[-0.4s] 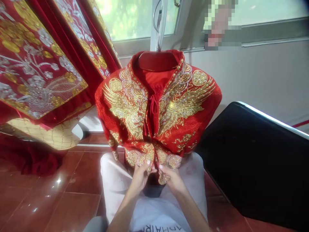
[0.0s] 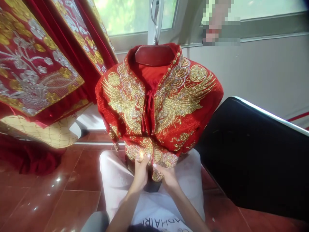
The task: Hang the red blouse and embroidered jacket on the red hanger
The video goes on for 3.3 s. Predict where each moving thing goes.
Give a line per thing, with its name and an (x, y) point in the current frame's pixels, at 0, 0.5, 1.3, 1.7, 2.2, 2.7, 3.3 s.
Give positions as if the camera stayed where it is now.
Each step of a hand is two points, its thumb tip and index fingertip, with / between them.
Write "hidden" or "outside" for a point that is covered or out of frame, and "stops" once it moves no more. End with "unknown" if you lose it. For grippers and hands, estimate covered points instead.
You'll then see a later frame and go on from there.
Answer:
left hand: (149, 154)/(143, 145) (149, 154)/(143, 146) (151, 155)/(149, 151) (150, 153)/(147, 148) (151, 154)/(148, 150) (154, 157)/(152, 154) (153, 156)/(150, 151)
right hand: (153, 164)/(155, 154) (155, 161)/(157, 153) (156, 159)/(158, 150) (155, 160)/(157, 151) (155, 158)/(157, 149) (156, 156)/(158, 149) (164, 159)/(169, 181)

